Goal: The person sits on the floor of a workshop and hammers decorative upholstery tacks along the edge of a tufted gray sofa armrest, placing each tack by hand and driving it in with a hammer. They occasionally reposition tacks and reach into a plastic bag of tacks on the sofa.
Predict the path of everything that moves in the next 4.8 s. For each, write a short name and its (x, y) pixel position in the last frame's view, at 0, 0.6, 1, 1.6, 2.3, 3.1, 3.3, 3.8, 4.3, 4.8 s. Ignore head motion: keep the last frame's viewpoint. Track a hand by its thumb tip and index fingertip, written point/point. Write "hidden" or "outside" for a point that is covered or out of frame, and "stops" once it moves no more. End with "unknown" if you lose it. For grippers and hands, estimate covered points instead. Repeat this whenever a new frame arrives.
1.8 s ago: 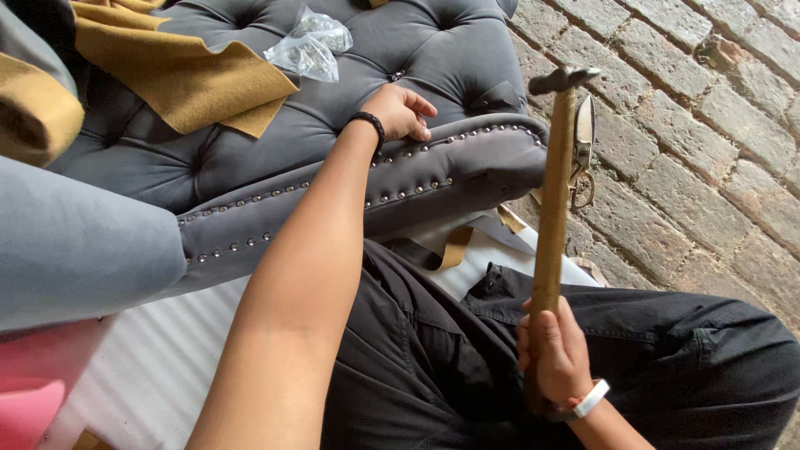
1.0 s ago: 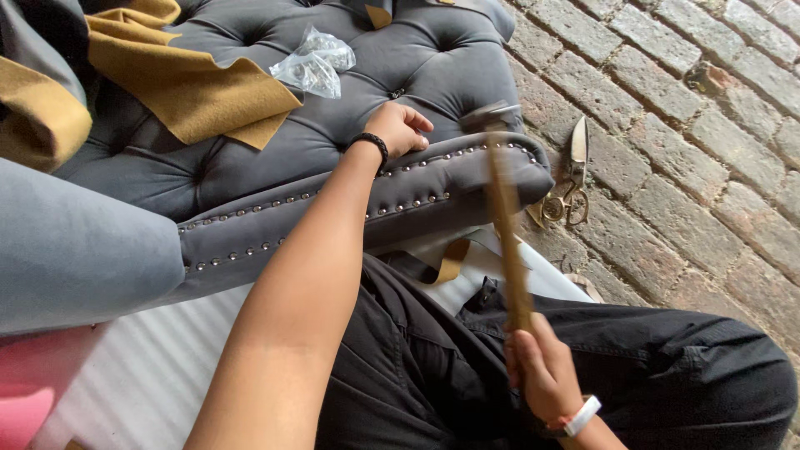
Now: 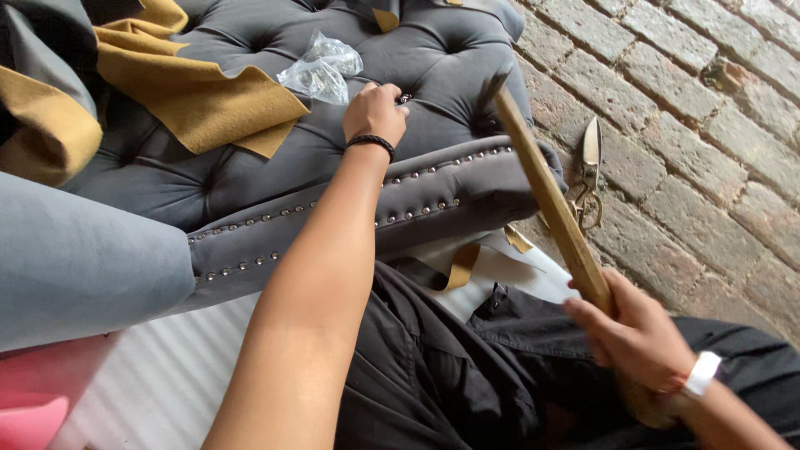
wooden-handled hammer: (570, 240) (488, 162) (486, 172) (486, 170) (486, 173) (505, 110) (497, 93) (488, 92) stops
left hand: (405, 109)/(399, 92) (402, 94)/(400, 92) (406, 96)/(397, 98) (394, 89)/(385, 90) (402, 90)/(384, 86) (398, 120)/(400, 131) (394, 131)/(400, 139) (366, 100)/(369, 94) (419, 75)/(417, 76) (450, 148)/(456, 142)
right hand: (575, 299)/(576, 297) (477, 218)/(478, 220) (476, 223)/(477, 221) (475, 226)/(472, 228) (475, 228)/(473, 231) (477, 172)/(477, 178) (472, 159)/(473, 163) (469, 153)/(475, 163) (469, 153)/(474, 160) (460, 147)/(460, 151)

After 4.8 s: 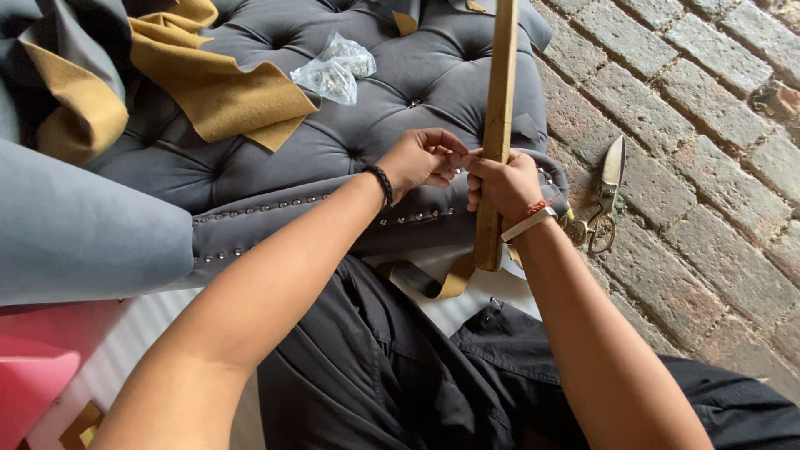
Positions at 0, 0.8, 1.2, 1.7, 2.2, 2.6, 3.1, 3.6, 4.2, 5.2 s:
wooden-handled hammer: (500, 100) (454, 118) (460, 112) (473, 133) (508, 276) (521, 281) (524, 285) (537, 268) (563, 269) (522, 281)
silver upholstery tack: (460, 159) (430, 173) (440, 170) (446, 173) (443, 171) (444, 171) (445, 172) (433, 175) stops
left hand: (459, 158)/(465, 153) (441, 179)/(442, 165) (450, 182)/(452, 165) (453, 177)/(455, 168) (452, 177)/(454, 163) (452, 178)/(454, 164) (450, 179)/(453, 163) (441, 180)/(455, 157) (437, 176)/(447, 149) (435, 171)/(444, 147)
right hand: (467, 159)/(467, 163) (456, 170)/(464, 176) (457, 167)/(463, 174) (475, 172)/(475, 184) (537, 337)/(536, 337) (538, 334)/(541, 337) (545, 339)/(546, 340) (550, 339)/(548, 337) (571, 342)/(558, 334) (537, 341)/(538, 348)

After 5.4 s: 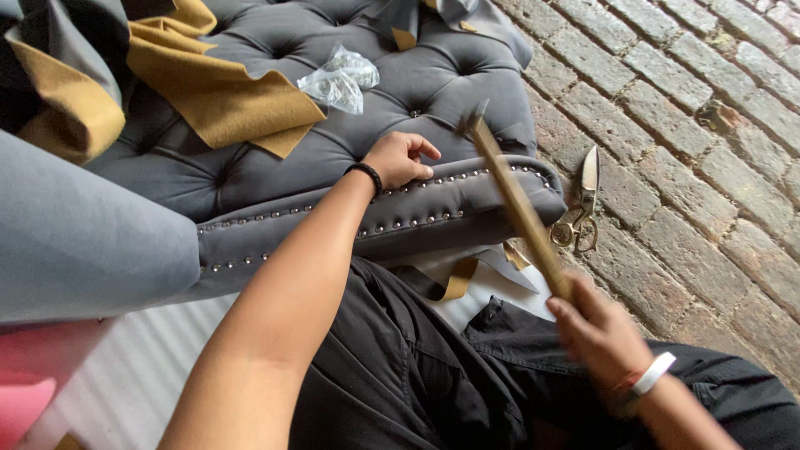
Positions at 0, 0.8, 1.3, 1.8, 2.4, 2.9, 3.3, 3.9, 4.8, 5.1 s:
wooden-handled hammer: (538, 244) (542, 227) (597, 210) (578, 178) stops
left hand: (434, 176)/(439, 156) (414, 161)/(421, 167) (500, 198)/(496, 176) (508, 228)/(516, 205) (499, 218)/(499, 203) (489, 225)/(506, 204) (474, 215)/(488, 203) (498, 216)/(500, 205) (523, 225)/(519, 208) (518, 219)/(521, 210)
right hand: (556, 307)/(559, 300) (575, 260)/(581, 260) (589, 243)/(605, 235) (544, 233)/(555, 189) (542, 229)/(530, 223) (541, 218)/(535, 213) (516, 220)/(518, 206) (522, 212)/(521, 201) (538, 218)/(533, 205) (555, 211)/(547, 200)

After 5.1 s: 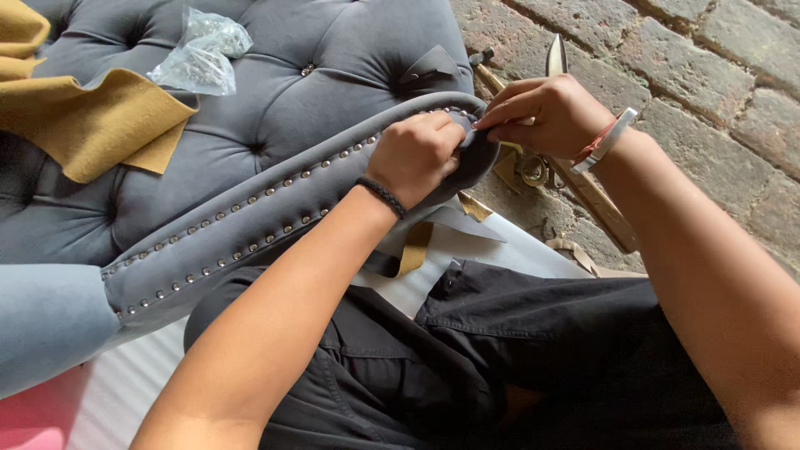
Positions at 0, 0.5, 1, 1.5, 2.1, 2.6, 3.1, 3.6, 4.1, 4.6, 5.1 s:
left hand: (455, 155)/(454, 144) (453, 151)/(451, 147) (449, 162)/(451, 151) (451, 161)/(444, 156) (425, 170)/(427, 171) (454, 165)/(450, 165) (455, 171)/(457, 163) (405, 142)/(404, 131) (459, 158)/(460, 144) (461, 156)/(467, 151) (465, 163)/(459, 135)
right hand: (496, 135)/(483, 124) (481, 146)/(477, 131) (491, 156)/(474, 143) (472, 160)/(465, 152) (476, 165)/(461, 157) (506, 157)/(486, 151) (470, 158)/(487, 125) (465, 151)/(486, 112) (503, 129)/(495, 124) (488, 148)/(484, 149) (484, 134)/(479, 145)

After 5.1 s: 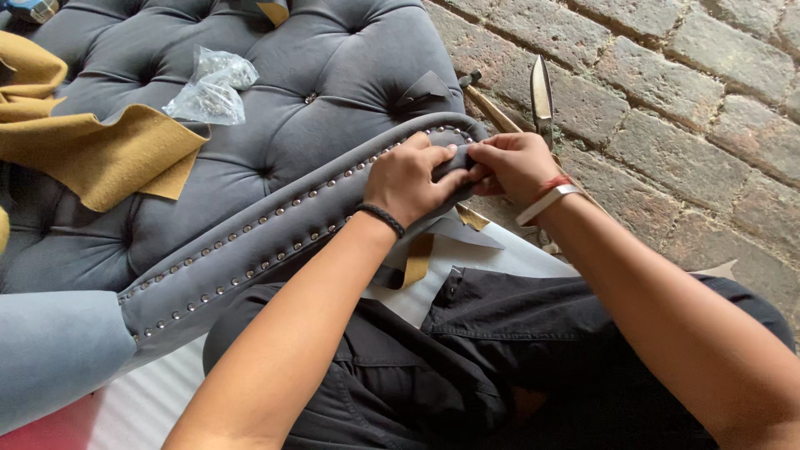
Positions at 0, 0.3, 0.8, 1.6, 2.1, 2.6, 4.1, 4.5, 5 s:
left hand: (458, 176)/(451, 150) (458, 166)/(454, 154) (452, 173)/(456, 157) (451, 178)/(455, 178) (458, 173)/(460, 156) (454, 172)/(454, 159) (447, 190)/(457, 173) (421, 171)/(414, 161) (421, 166)/(420, 171)
right hand: (474, 148)/(471, 158) (486, 160)/(484, 169) (467, 147)/(473, 158) (468, 155)/(489, 149) (486, 163)/(485, 150) (472, 164)/(466, 155) (460, 158)/(486, 131) stops

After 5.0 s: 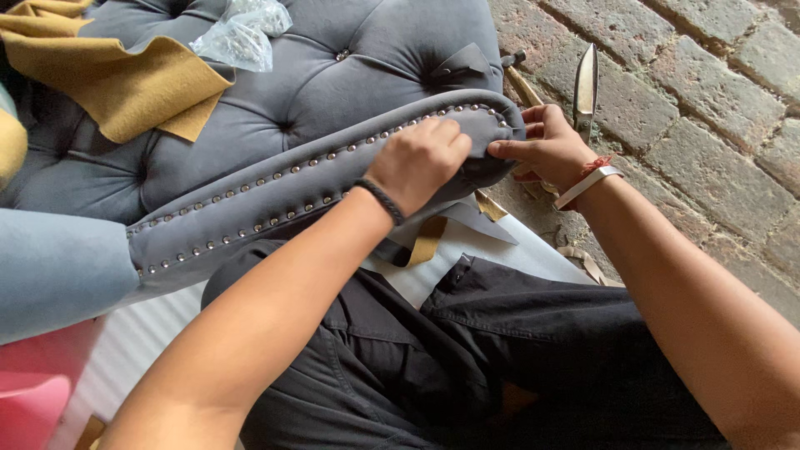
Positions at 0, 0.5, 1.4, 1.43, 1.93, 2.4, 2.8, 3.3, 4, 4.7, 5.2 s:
wooden-handled hammer: (531, 99) (531, 99) (531, 99) (531, 99) (531, 99) (531, 99) (531, 99) (531, 99) (531, 99) (531, 99) (572, 166)
silver upholstery tack: hidden hidden hidden hidden (340, 36) (501, 84) (510, 148) (504, 150) (495, 146) hidden hidden
left hand: (451, 150)/(448, 155) (475, 153)/(477, 143) (500, 143)/(490, 136) (501, 145)/(491, 135) (501, 146)/(488, 132) (503, 158)/(502, 150) (497, 157)/(496, 143) (495, 158)/(497, 143) (502, 164)/(498, 142) (483, 167)/(482, 154) (484, 163)/(484, 155)
right hand: (494, 149)/(522, 120) (503, 148)/(520, 122) (352, 46)/(350, 52) (354, 45)/(352, 52) (342, 21)/(340, 26) (512, 59)/(515, 60) (519, 140)/(522, 137) (505, 147)/(519, 155) (494, 145)/(519, 156) (518, 156)/(512, 139) (564, 209)/(593, 179)

